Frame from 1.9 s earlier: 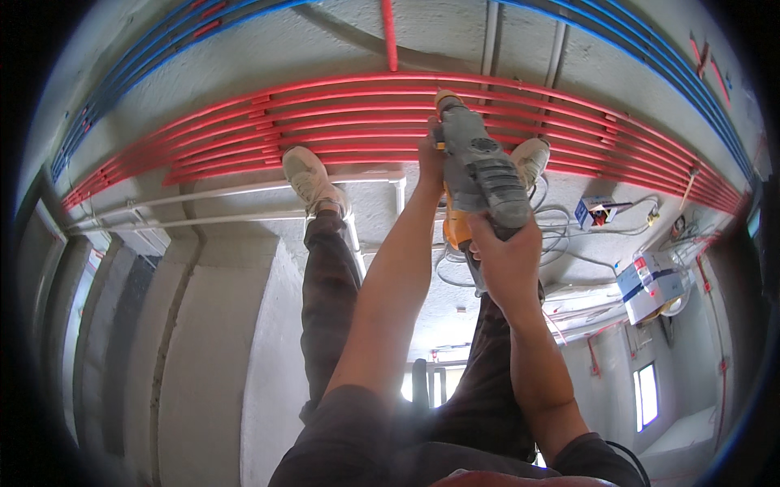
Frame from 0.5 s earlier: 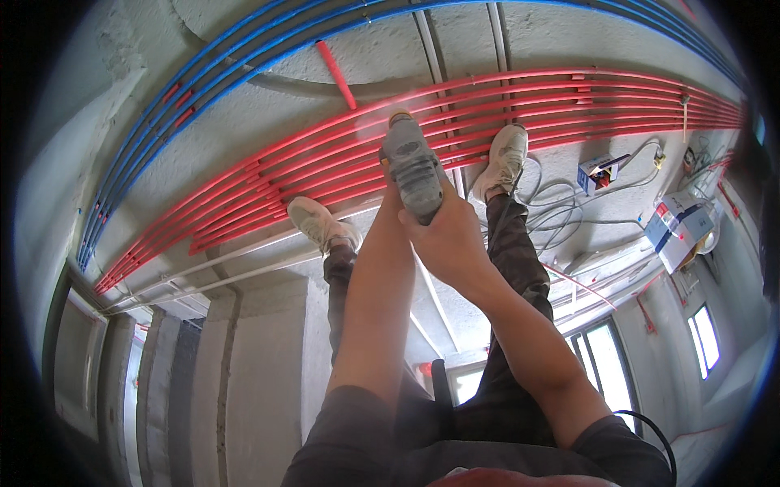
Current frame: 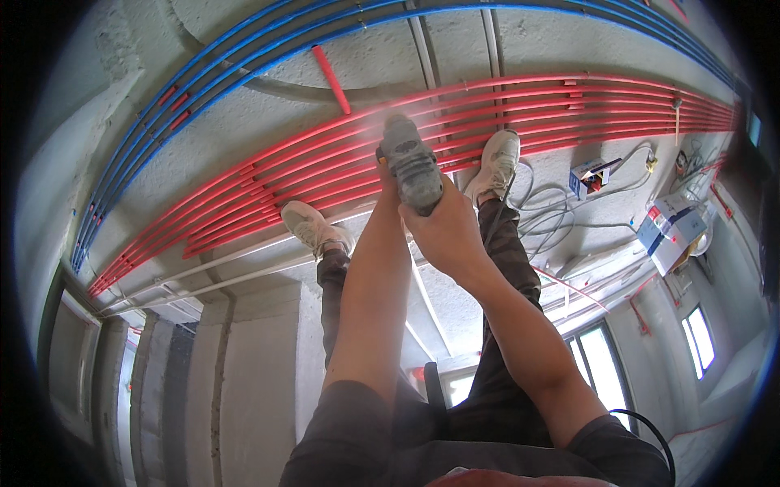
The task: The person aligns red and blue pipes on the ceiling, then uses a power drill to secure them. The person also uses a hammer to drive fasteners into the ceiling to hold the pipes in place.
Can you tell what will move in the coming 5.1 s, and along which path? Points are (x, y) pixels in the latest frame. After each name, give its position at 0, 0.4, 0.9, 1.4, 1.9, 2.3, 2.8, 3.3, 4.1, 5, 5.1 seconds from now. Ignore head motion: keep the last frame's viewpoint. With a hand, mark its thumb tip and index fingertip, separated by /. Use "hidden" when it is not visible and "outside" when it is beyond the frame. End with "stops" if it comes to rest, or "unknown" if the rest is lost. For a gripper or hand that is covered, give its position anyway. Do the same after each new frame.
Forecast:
gray and orange hammer drill: (409, 162) (411, 161) (408, 158) (409, 156) (429, 215) (429, 218) (426, 205) (425, 197) (422, 191) (418, 175) (413, 177)
left hand: (383, 141)/(409, 138) (385, 138)/(411, 134) (384, 137)/(411, 133) (382, 133)/(409, 129) (393, 181)/(421, 173) (393, 187)/(420, 178) (389, 181)/(417, 173) (389, 177)/(416, 168) (385, 174)/(413, 169) (389, 155)/(416, 149) (388, 155)/(415, 148)
right hand: (407, 206)/(424, 188) (409, 205)/(430, 164) (406, 201)/(419, 182) (408, 200)/(433, 152) (438, 286)/(454, 260) (436, 285)/(449, 265) (430, 267)/(443, 247) (428, 254)/(440, 238) (425, 243)/(438, 226) (413, 223)/(427, 203) (414, 222)/(427, 203)

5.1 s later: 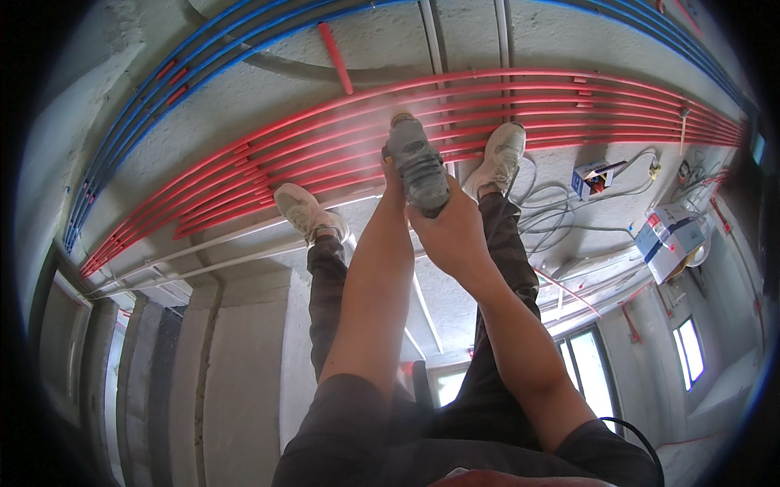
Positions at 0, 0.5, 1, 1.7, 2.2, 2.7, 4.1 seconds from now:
gray and orange hammer drill: (417, 162) (420, 161) (422, 157) (433, 185) (434, 212) (428, 195) (427, 192)
left hand: (392, 139)/(420, 135) (393, 140)/(411, 133) (396, 136)/(417, 129) (403, 160)/(419, 155) (405, 183)/(415, 178) (406, 175)/(415, 171) (396, 164)/(413, 155)
right hand: (415, 206)/(430, 187) (416, 205)/(431, 184) (419, 200)/(436, 173) (435, 246)/(452, 225) (437, 275)/(452, 260) (431, 254)/(445, 241) (426, 245)/(438, 222)

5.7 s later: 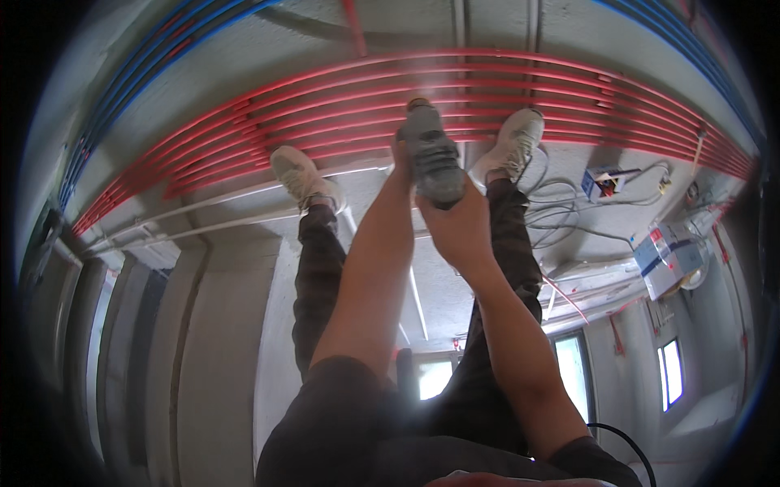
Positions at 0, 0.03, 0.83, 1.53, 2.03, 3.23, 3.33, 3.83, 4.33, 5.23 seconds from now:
gray and orange hammer drill: (430, 151) (431, 151) (439, 218) (438, 193) (444, 186) (435, 177) (432, 177) (435, 171) (437, 167) (431, 181)
left hand: (403, 127)/(417, 123) (404, 127)/(417, 124) (414, 183)/(420, 180) (417, 164)/(421, 160) (423, 162)/(423, 159) (415, 154)/(418, 156) (415, 154)/(417, 155) (413, 148)/(416, 148) (416, 141)/(420, 141) (400, 156)/(416, 156)
right hand: (422, 197)/(436, 181) (423, 196)/(435, 181) (439, 292)/(454, 276) (434, 256)/(448, 244) (436, 243)/(448, 228) (430, 233)/(441, 215) (427, 234)/(438, 216) (428, 223)/(438, 210) (430, 215)/(439, 195) (432, 236)/(450, 217)

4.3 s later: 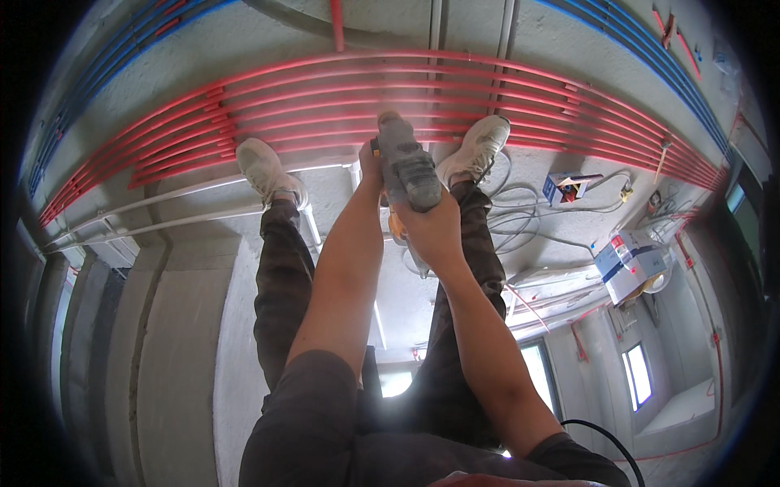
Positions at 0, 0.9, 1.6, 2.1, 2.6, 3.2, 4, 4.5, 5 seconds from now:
gray and orange hammer drill: (405, 162) (399, 174) (392, 209) (365, 226) (406, 225) (408, 203) (395, 213) (380, 219) (374, 225)
left hand: (384, 139)/(389, 140) (368, 151)/(384, 152) (375, 181)/(377, 177) (355, 189)/(367, 188) (376, 181)/(393, 179) (385, 175)/(392, 171) (366, 193)/(379, 197) (353, 206)/(364, 212) (353, 193)/(362, 201)
right hand: (398, 203)/(408, 185) (400, 222)/(418, 205) (394, 267)/(408, 250) (376, 296)/(390, 267) (403, 286)/(414, 269) (399, 257)/(412, 245) (388, 274)/(408, 253) (373, 282)/(384, 262) (362, 289)/(375, 272)

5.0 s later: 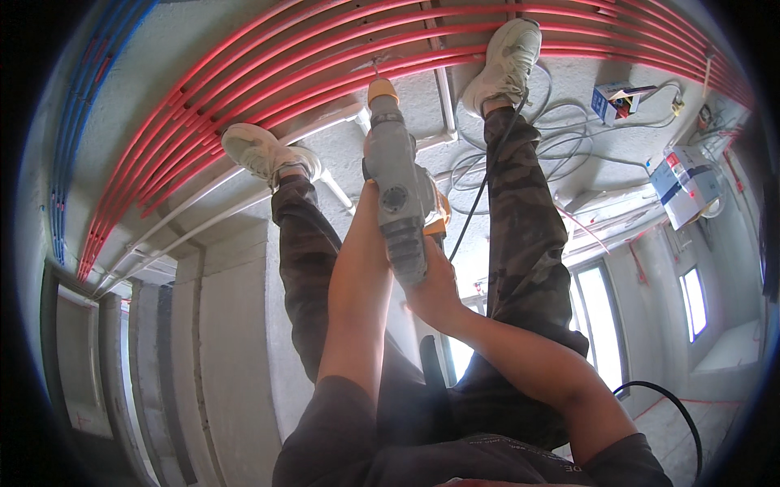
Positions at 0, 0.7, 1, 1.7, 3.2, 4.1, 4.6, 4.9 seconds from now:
left hand: (365, 152)/(377, 159) (374, 149)/(389, 160) (376, 146)/(392, 159) (376, 133)/(393, 140) (373, 125)/(395, 133) (375, 154)/(387, 157) (379, 139)/(390, 142) (379, 123)/(390, 125)
right hand: (396, 271)/(408, 246) (405, 272)/(414, 249) (402, 262)/(412, 240) (405, 261)/(415, 237) (405, 264)/(416, 237) (402, 267)/(412, 241) (403, 262)/(410, 241) (405, 256)/(414, 231)

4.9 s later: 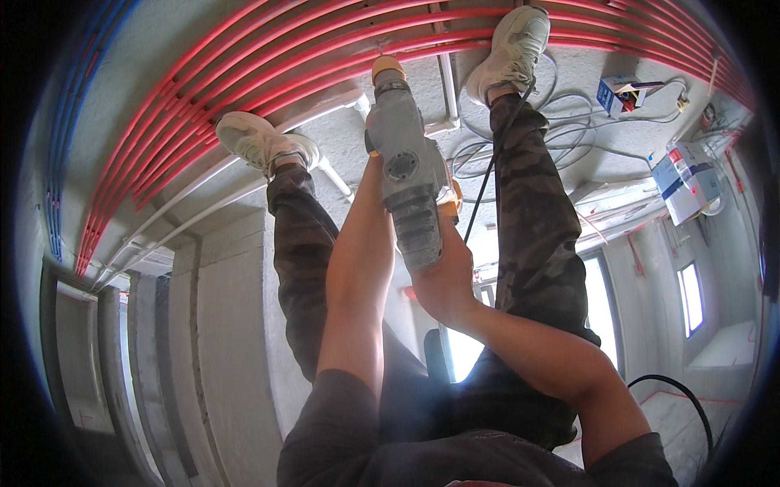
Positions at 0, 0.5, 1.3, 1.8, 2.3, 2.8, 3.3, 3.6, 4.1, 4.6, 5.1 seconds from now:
gray and orange hammer drill: (403, 162) (416, 140) (487, 153) (516, 176) (509, 166) (478, 163) (444, 157) (424, 155) (416, 145) (432, 152) (447, 162)
left hand: (380, 110)/(391, 111) (389, 96)/(399, 94) (444, 111)/(453, 105) (402, 44)/(407, 40) (401, 30)/(404, 31) (406, 71)/(414, 70) (374, 93)/(416, 93) (357, 91)/(408, 93) (367, 79)/(406, 86) (373, 82)/(406, 92) (381, 86)/(400, 95)
right hand: (407, 249)/(417, 223) (414, 230)/(434, 196) (509, 272)/(517, 245) (541, 266)/(550, 216) (534, 274)/(546, 228) (506, 264)/(509, 233) (471, 284)/(483, 233) (439, 275)/(453, 232) (416, 241)/(431, 210) (430, 254)/(439, 222) (445, 273)/(460, 229)

